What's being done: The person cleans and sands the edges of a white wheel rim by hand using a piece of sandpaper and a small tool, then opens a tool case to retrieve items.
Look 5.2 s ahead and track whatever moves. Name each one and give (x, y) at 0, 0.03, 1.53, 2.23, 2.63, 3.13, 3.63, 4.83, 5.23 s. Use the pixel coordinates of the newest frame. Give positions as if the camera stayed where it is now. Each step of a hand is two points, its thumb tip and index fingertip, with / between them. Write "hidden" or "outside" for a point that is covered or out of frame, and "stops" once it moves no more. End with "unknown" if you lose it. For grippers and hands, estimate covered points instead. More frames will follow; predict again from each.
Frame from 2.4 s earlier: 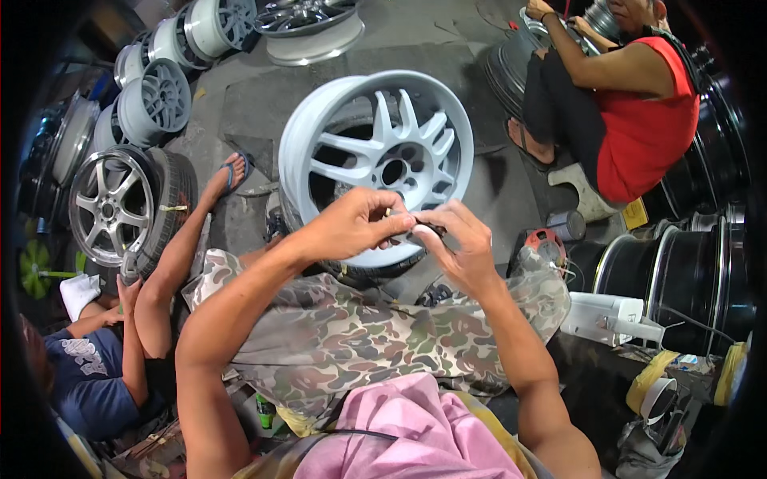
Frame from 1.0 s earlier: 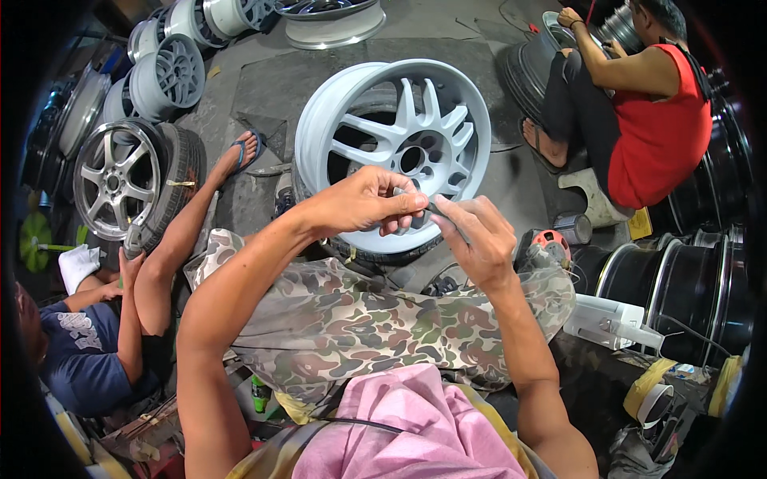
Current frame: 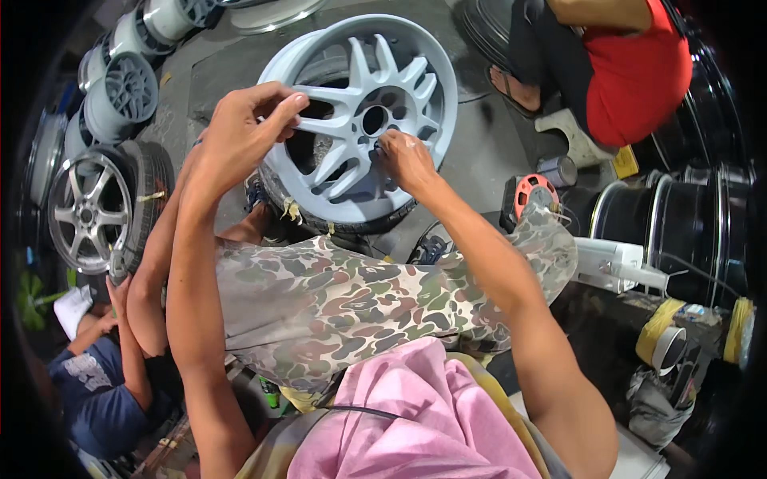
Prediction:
small gray piece of sandpaper: (379, 145) (377, 147) (386, 152) (389, 149) (393, 146) (393, 154) (393, 148) (382, 145) (391, 150)
left hand: (305, 99)/(304, 109) (298, 99)/(298, 110) (317, 104)/(313, 116) (330, 117)/(319, 127) (373, 222)/(361, 215) (386, 268)/(379, 259) (402, 320)/(408, 315) (353, 206)/(348, 186) (356, 208)/(339, 157)
right hand: (388, 152)/(392, 150) (389, 155)/(390, 152) (397, 162)/(396, 159) (400, 156)/(401, 155) (402, 150)/(406, 149) (402, 154)/(401, 153) (405, 152)/(406, 151) (389, 153)/(393, 154) (403, 153)/(404, 155)

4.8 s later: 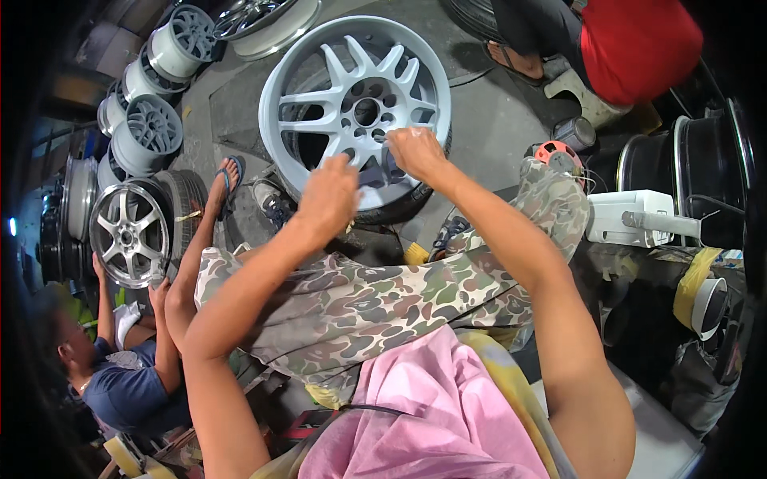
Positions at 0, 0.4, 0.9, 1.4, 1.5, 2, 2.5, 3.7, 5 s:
small gray piece of sandpaper: (383, 138) (391, 139) (384, 144) (389, 148) (385, 147) (391, 141) (390, 148) (389, 128) (400, 122)
left hand: (359, 197)/(352, 179) (364, 199)/(341, 154) (373, 194)/(361, 171) (381, 197)/(365, 186) (383, 199)/(368, 188) (382, 206)/(364, 198) (380, 213)/(362, 207) (406, 182)/(392, 171) (330, 127)/(320, 128)
right hand: (391, 144)/(397, 144) (401, 140)/(404, 142) (393, 146)/(401, 150) (398, 152)/(406, 155) (399, 153)/(405, 155) (402, 147)/(410, 150) (397, 148)/(404, 149) (395, 130)/(399, 127) (410, 121)/(411, 117)

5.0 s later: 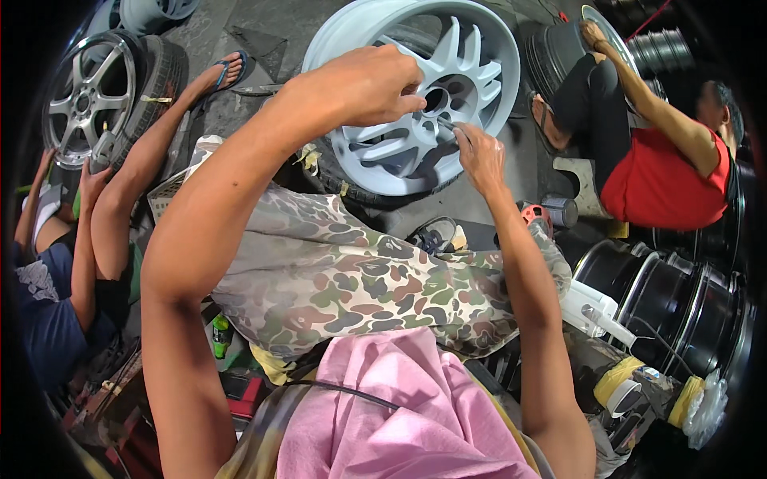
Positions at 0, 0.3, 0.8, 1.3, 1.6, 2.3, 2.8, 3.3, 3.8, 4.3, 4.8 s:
small gray piece of sandpaper: (448, 125) (450, 123) (447, 128) (451, 116) (452, 121) (452, 122) (472, 122) (449, 121) (498, 118) (481, 122) (416, 168)
left hand: (421, 104)/(402, 93) (420, 107)/(402, 96) (421, 108)/(401, 100) (415, 113)/(395, 105) (413, 116)/(392, 106) (415, 124)/(396, 114) (406, 122)/(389, 110) (372, 65)/(344, 65) (342, 118)/(314, 122) (345, 112)/(314, 120) (455, 6)/outside
right hand: (460, 130)/(460, 125) (454, 131)/(456, 124) (455, 133)/(460, 136) (459, 126)/(462, 126) (459, 133)/(460, 126) (455, 132)/(459, 128) (483, 126)/(474, 125) (451, 128)/(455, 136) (505, 124)/(495, 128) (480, 120)/(475, 125) (425, 170)/(414, 174)

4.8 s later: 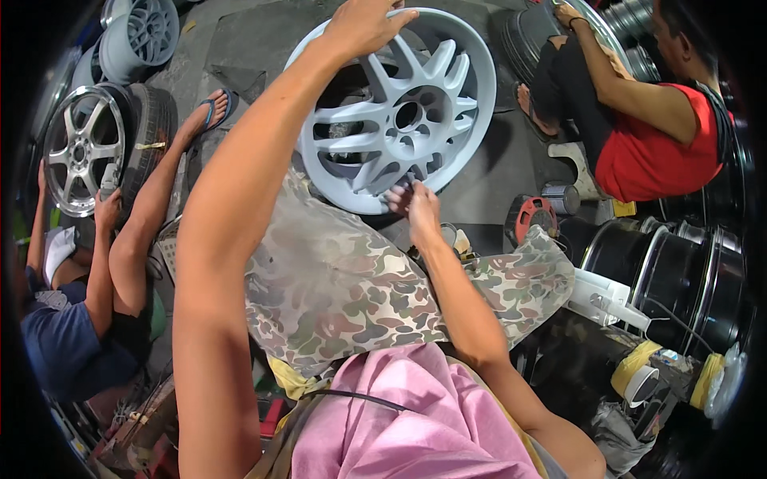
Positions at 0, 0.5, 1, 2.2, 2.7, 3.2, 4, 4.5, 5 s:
small gray piece of sandpaper: (410, 181) (420, 146) (421, 143) (422, 147) (426, 155) (414, 146) (434, 139) (417, 147) (418, 154)
left hand: (419, 15)/(403, 9) (366, 12)/(368, 19) (372, 17)/(369, 24) (362, 9)/(354, 23) (350, 10)/(340, 29) (342, 17)/(331, 34) (338, 22)/(324, 43) (347, 28)/(334, 42) (356, 28)/(343, 39)
right hand: (419, 182)/(409, 187) (427, 153)/(431, 150) (416, 145)/(426, 147) (426, 149)/(432, 148) (430, 156)/(436, 156) (421, 153)/(431, 156) (445, 138)/(447, 138) (423, 153)/(426, 149) (428, 157)/(427, 152)

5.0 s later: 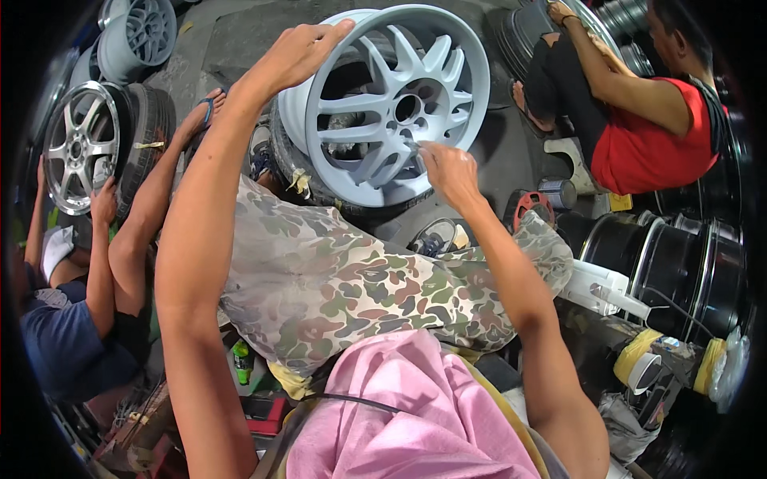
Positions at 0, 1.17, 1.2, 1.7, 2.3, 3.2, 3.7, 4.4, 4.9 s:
small gray piece of sandpaper: (413, 146) (408, 137) (405, 144) (404, 127) (420, 128) (429, 129) (431, 120) (440, 184) (498, 192)
left hand: (352, 23)/(339, 35) (361, 28)/(344, 34) (361, 27)/(344, 34) (354, 27)/(338, 34) (391, 130)/(374, 120) (371, 185)/(370, 137) (390, 204)/(391, 162) (430, 198)/(419, 180) (489, 222)/(468, 233)
right hand: (424, 149)/(422, 144) (412, 143)/(415, 144) (410, 143)/(413, 145) (422, 135)/(419, 139) (428, 137)/(431, 131) (436, 135)/(444, 131) (431, 125)/(440, 122) (458, 184)/(460, 188) (494, 202)/(478, 186)

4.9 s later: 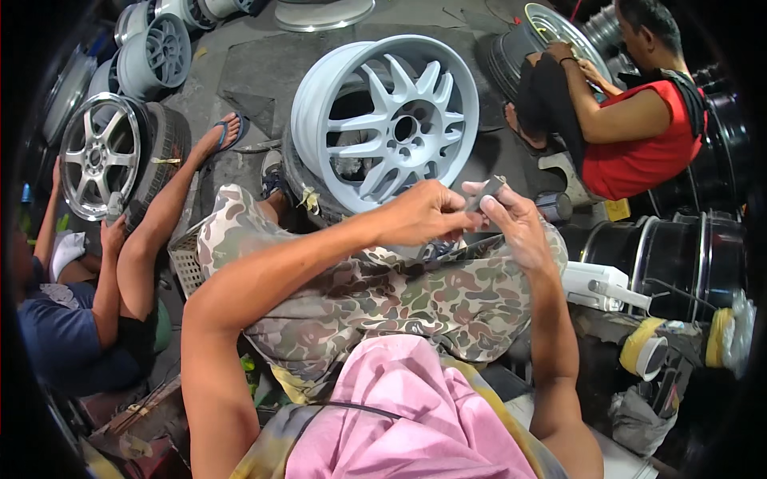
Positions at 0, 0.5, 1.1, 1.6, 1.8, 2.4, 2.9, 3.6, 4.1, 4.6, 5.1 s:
small gray piece of sandpaper: (483, 194) (455, 205) (454, 212) (450, 227) (446, 233) (450, 205) (455, 198) (436, 215) (433, 213) (430, 200) (438, 199)
left hand: (476, 221)/(459, 235) (451, 210)/(451, 194) (458, 215)/(448, 206) (448, 233)/(442, 221) (439, 245)/(431, 239) (446, 217)/(436, 189) (448, 201)/(446, 187) (434, 224)/(418, 235) (435, 219)/(417, 232) (439, 210)/(428, 219) (443, 201)/(426, 208)
right hand: (479, 203)/(465, 191) (455, 222)/(465, 214) (454, 228)/(467, 217) (456, 243)/(456, 237) (445, 255)/(448, 247) (445, 225)/(447, 214) (460, 205)/(463, 180) (444, 225)/(438, 215) (439, 225)/(439, 215) (443, 216)/(441, 201) (456, 206)/(443, 192)

